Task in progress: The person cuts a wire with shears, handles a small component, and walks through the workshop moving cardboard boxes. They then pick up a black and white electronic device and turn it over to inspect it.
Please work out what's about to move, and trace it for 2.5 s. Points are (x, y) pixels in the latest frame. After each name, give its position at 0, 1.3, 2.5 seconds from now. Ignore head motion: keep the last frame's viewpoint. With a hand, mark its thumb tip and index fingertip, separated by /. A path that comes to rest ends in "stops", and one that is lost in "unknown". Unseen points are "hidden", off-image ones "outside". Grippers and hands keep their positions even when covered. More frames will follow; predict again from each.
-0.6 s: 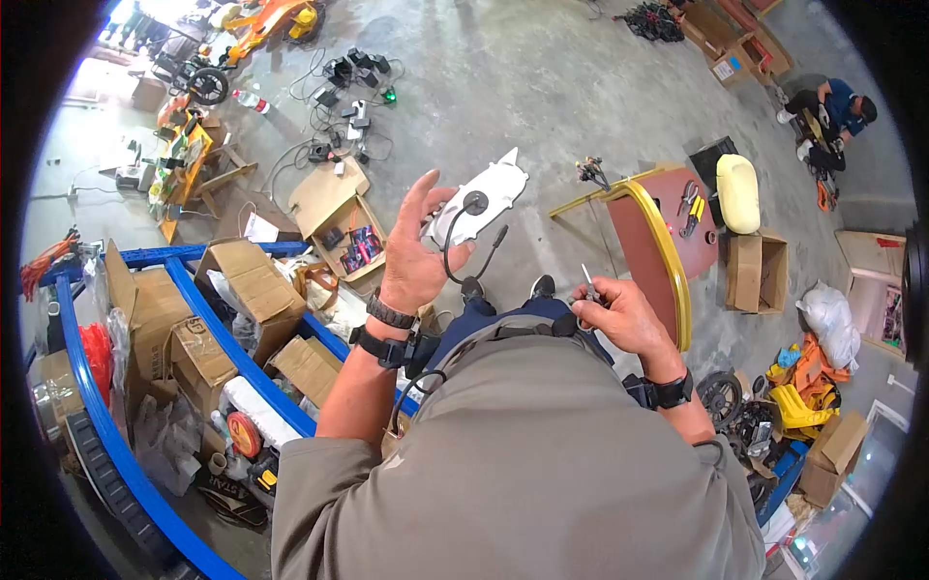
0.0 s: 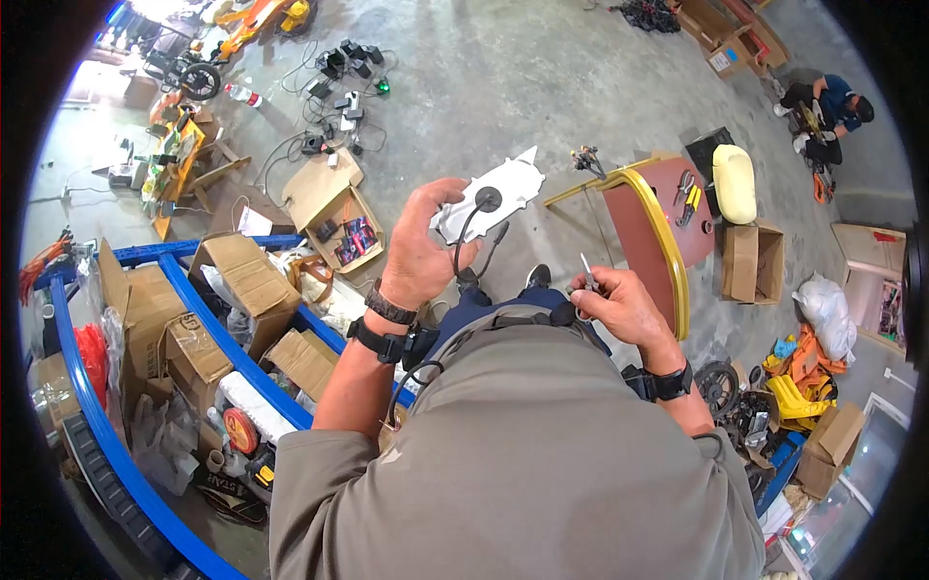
black and white electronic device with cable: (488, 199) (473, 193) (467, 192)
left hand: (472, 242)/(459, 194) (430, 191)/(455, 191) (424, 184)/(451, 176)

